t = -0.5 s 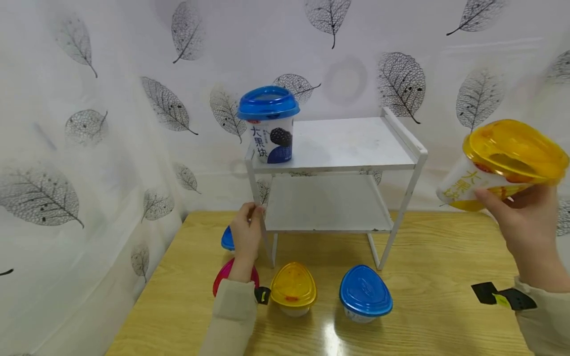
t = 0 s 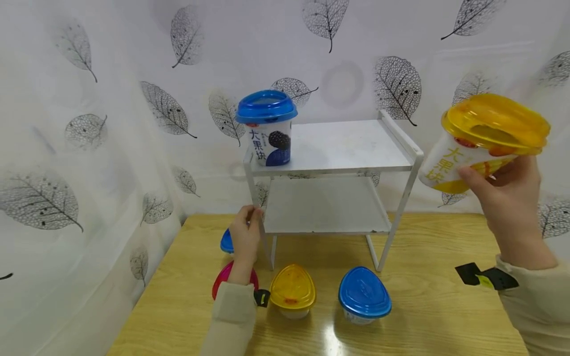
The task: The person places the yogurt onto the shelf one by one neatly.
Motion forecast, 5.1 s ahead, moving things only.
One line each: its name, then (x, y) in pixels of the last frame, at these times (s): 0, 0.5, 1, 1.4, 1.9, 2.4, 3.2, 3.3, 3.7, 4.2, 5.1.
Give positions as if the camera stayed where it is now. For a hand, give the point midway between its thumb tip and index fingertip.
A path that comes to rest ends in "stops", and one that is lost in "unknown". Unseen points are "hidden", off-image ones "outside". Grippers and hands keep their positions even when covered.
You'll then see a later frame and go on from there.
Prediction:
mango yogurt cup with yellow lid: (468, 151) (439, 133) (377, 128) (352, 128) (339, 125) (331, 125) stops

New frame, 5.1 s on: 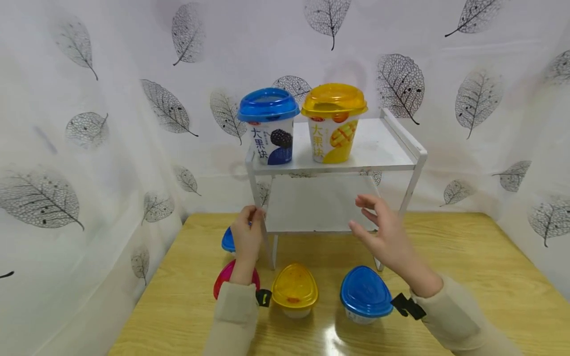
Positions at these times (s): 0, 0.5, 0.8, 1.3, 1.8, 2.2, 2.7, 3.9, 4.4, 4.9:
blackberry yogurt cup with blue lid: (366, 295) (366, 295) (365, 294) (367, 294) (372, 293) (372, 293) (378, 292) (383, 290) stops
right hand: (353, 210) (350, 272) (351, 279) (352, 282) (357, 277) (360, 280) (369, 283) (370, 275) (371, 278) (376, 270)

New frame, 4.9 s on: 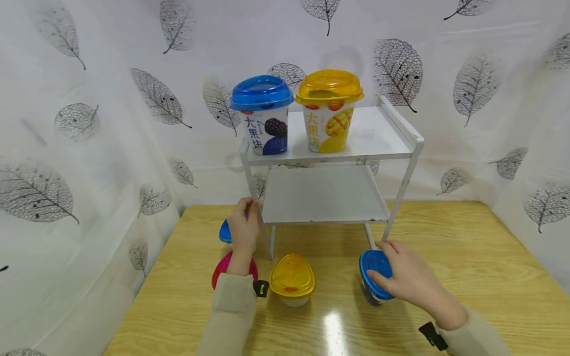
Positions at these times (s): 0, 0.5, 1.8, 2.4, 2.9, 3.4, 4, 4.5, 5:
right hand: (372, 260) (374, 267) (377, 265) (378, 263) (386, 269) (388, 278) (383, 278) stops

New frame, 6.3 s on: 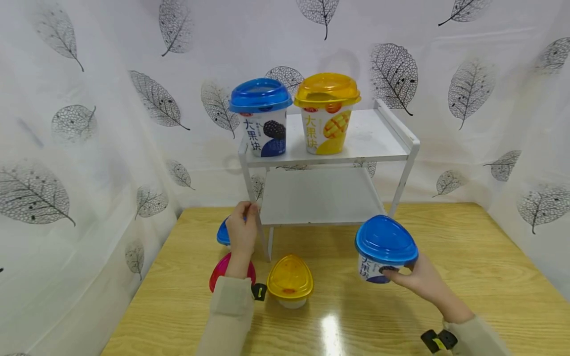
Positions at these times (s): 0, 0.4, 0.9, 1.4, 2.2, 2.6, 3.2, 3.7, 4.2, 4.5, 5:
blackberry yogurt cup with blue lid: (385, 248) (397, 222) (423, 179) (438, 123) (405, 111) (399, 111) (395, 111) stops
right hand: (386, 254) (398, 231) (415, 188) (428, 132) (404, 118) (401, 113) (402, 111) (404, 114) (413, 163) (403, 188) (399, 184)

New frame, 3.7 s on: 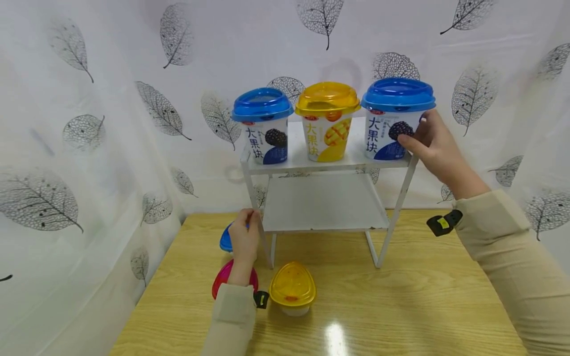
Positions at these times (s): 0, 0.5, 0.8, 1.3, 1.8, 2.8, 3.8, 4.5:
left hand: (257, 212) (257, 212) (257, 212) (257, 213) (257, 214) (257, 214) (257, 214) (265, 230)
right hand: (403, 121) (414, 169) (404, 195) (400, 190) (401, 184) stops

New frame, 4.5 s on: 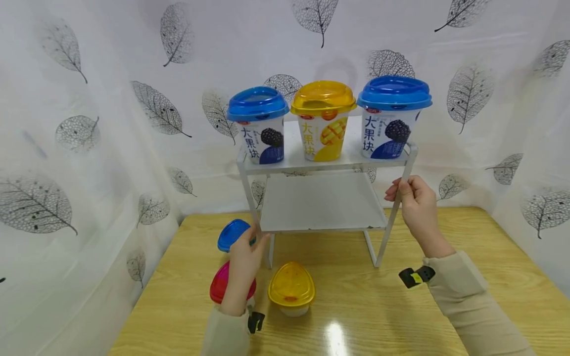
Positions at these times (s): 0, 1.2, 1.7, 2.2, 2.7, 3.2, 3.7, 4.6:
left hand: (262, 230) (299, 279) (301, 278) (296, 282) (297, 286) (302, 284) (299, 274) (301, 286)

